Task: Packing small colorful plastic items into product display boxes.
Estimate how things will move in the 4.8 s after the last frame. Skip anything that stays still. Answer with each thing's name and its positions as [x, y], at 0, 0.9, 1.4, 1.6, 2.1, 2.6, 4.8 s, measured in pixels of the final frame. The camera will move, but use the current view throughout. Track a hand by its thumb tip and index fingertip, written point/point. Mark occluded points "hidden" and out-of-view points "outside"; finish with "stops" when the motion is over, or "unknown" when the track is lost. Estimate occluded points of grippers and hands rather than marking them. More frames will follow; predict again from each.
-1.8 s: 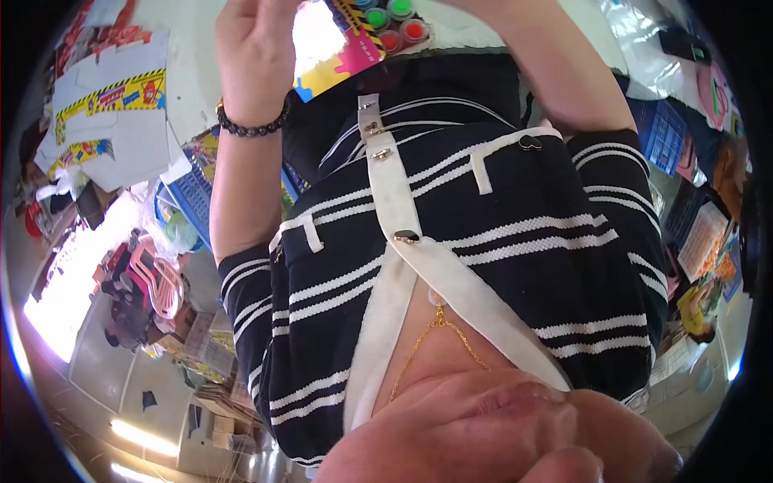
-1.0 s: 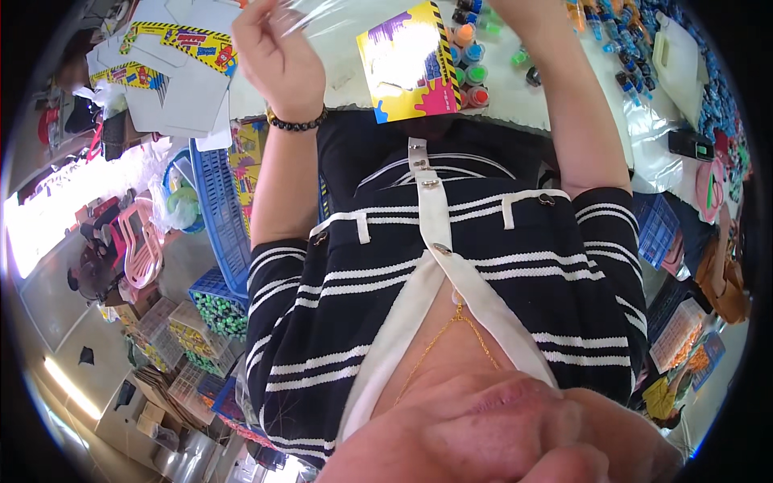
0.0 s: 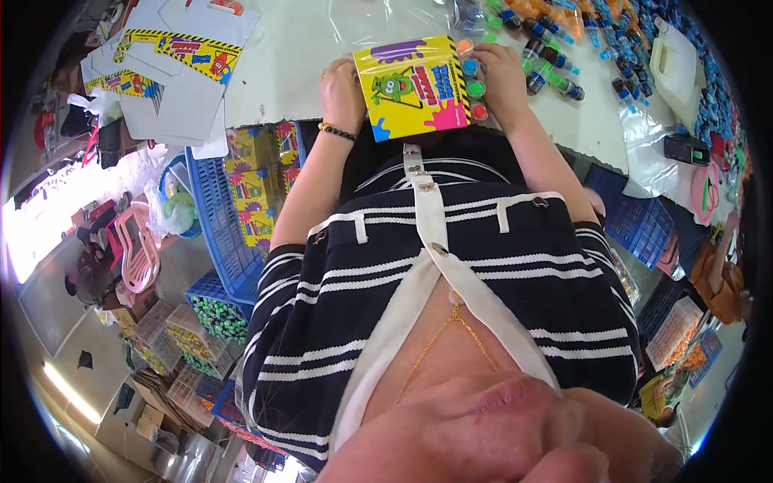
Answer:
filled yellow display box: [414, 87] [417, 115] [416, 115] [420, 112] [419, 116] [414, 102] [244, 150]
clear plastic bag: [399, 27] [401, 50] [398, 56] [407, 69] [414, 89] [412, 84] [244, 148]
left hand: [357, 65]/[356, 59] [363, 115]/[360, 103] [369, 128]/[369, 118] [367, 125]/[369, 114] [373, 176]/[382, 164] [387, 96]/[373, 91] [224, 149]/[206, 164]
right hand: [477, 59]/[477, 49] [486, 116]/[487, 106] [491, 114]/[493, 104] [489, 120]/[490, 112] [492, 160]/[491, 147] [474, 135]/[477, 115] unknown

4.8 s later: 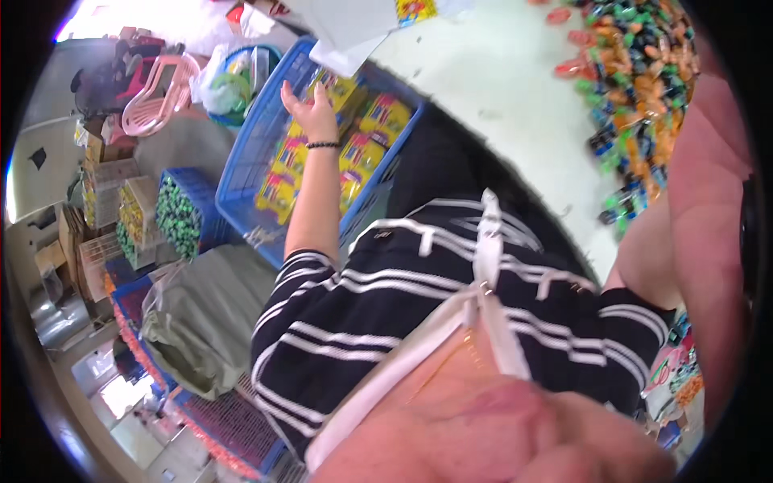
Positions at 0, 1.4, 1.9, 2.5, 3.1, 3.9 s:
folding display box with white interior: hidden outside [592, 102] [572, 177] [550, 167] [546, 186]
left hand: [352, 74]/[321, 70] outside [579, 125]/[573, 108] [539, 150]/[527, 120] [522, 150]/[518, 109] [537, 169]/[532, 122]

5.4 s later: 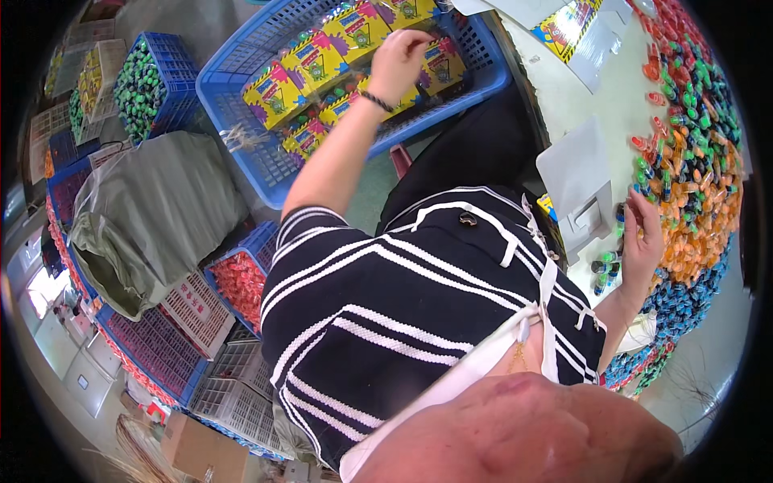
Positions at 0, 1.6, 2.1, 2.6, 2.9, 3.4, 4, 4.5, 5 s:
flat yellow and white box blank: [568, 27] [568, 27] outside outside outside stops
left hand: [427, 53]/[431, 45] outside [601, 20]/outside [642, 47]/[642, 25] [664, 53]/[664, 38] [668, 57]/[668, 40] [655, 86]/[662, 74] [618, 175]/[628, 163] [644, 138]/[634, 122]

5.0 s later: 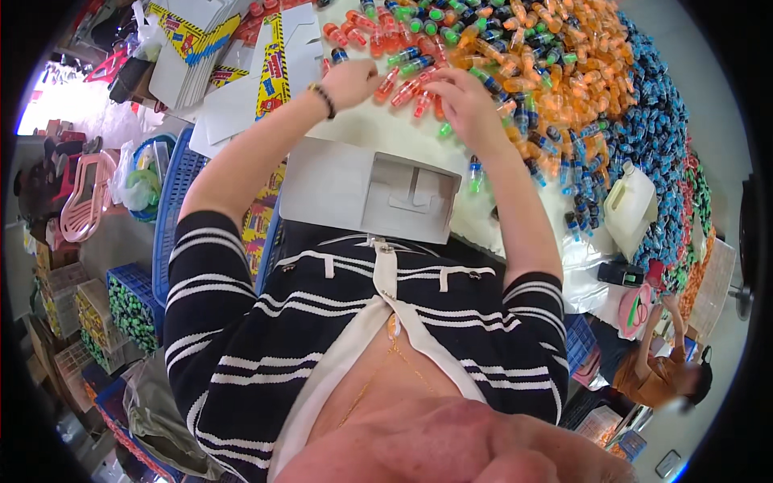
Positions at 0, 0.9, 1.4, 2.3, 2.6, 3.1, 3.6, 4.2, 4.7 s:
bunch of red mini bottles: [413, 91] [413, 79] [409, 78] [403, 230] [396, 233] [397, 226] stops
bunch of dark mini bottles with green caps: hidden hidden hidden hidden hidden [456, 123] [410, 65] [455, 114] [445, 123]
red mini bottle: hidden hidden hidden hidden hidden hidden hidden [357, 46] [368, 82]
left hand: [380, 83]/[370, 83] [331, 86]/[336, 75] [346, 84]/[350, 68] [375, 243]/[390, 226] [378, 241]/[388, 225] [364, 80]/[369, 72] [334, 44]/[336, 37] [359, 51]/[353, 42] [397, 74]/[390, 66]
right hand: [440, 97]/[425, 85] [421, 80]/[419, 73] [405, 79]/[401, 66] [415, 249]/[409, 221] [407, 252]/[402, 222] [448, 154]/[444, 133] [415, 74]/[411, 58] [456, 111]/[452, 101] [456, 124]/[442, 117]

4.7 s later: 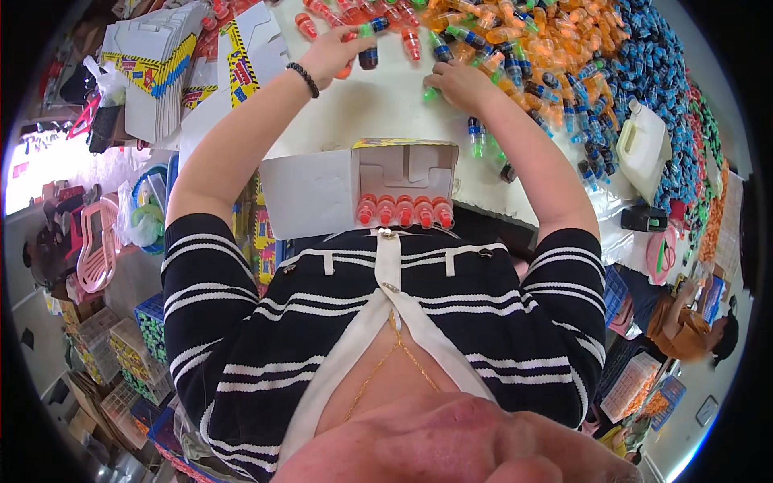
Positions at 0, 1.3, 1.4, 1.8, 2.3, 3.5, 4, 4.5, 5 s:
bunch of dark mini bottles with green caps: [437, 87] [405, 208] [399, 205] [401, 208] hidden [407, 204] stops
red mini bottle: [344, 60] hidden hidden hidden hidden [353, 202] stops
dark mini bottle with blue cap: hidden hidden hidden hidden hidden hidden [486, 102] [457, 71] [467, 73]
bunch of dark mini bottles with blue caps: hidden hidden hidden hidden hidden hidden hidden [588, 143] [583, 113]
left hand: [371, 46]/[363, 39] [381, 223]/[389, 198] [383, 226]/[387, 197] [395, 222]/[396, 189] [394, 214]/[435, 199] [453, 64]/[437, 51] [456, 105]/[474, 98] [448, 74]/[450, 59] [459, 54]/[458, 54]
right hand: [448, 87]/[432, 81] [415, 212]/[406, 191] [413, 215]/[401, 191] [418, 225]/[408, 195] [405, 213]/[405, 180] [483, 71]/[488, 57] [544, 133]/[551, 122] [576, 116]/[583, 111] [583, 108]/[588, 105]

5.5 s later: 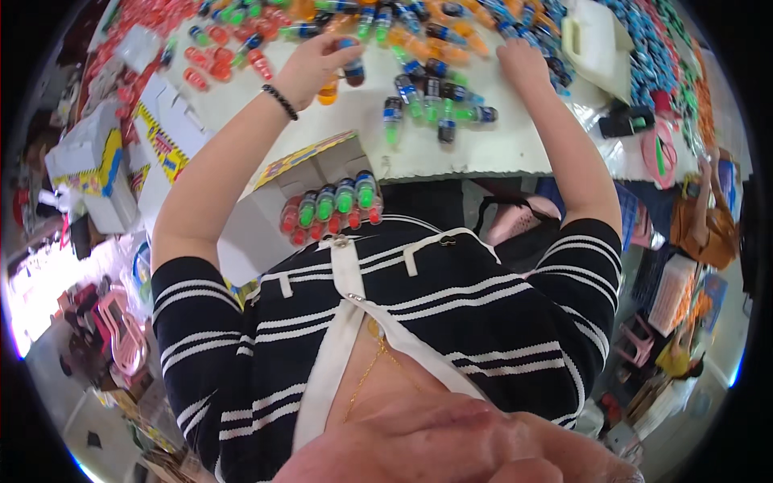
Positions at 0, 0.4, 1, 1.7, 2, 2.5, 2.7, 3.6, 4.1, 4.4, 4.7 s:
orange mini bottle: [327, 87] [298, 115] [286, 164] [278, 211] stops
dark mini bottle with blue cap: [351, 63] [322, 90] [315, 200] [292, 202] stops
bunch of dark mini bottles with blue caps: [512, 39] [450, 57] [347, 182] [331, 184] stops
pair of orange mini bottles: hidden hidden hidden hidden [433, 49] [437, 42] [411, 47] [295, 87] [273, 110] [275, 121] [258, 122]
bunch of orange mini bottles: hidden hidden hidden hidden [471, 38] [486, 29] [480, 15] outside [467, 39] [463, 44] [467, 26]
left hand: [356, 49]/[356, 46] [321, 78]/[326, 67] [334, 209]/[324, 173] [334, 150]/[339, 134] [410, 45]/[415, 39] [419, 41]/[428, 29] [458, 57]/[465, 50] [307, 77]/[303, 66] [280, 99]/[280, 88] [284, 109]/[283, 101] [264, 116]/[264, 102]
right hand: [510, 57]/[509, 54] [459, 64]/[446, 53] [353, 180]/[331, 176] [433, 79]/[422, 60] [478, 44]/[485, 36] [483, 16]/[492, 18] [478, 12]/[488, 9] outside [455, 15]/[460, 12] [444, 24]/[455, 20] [449, 6]/outside

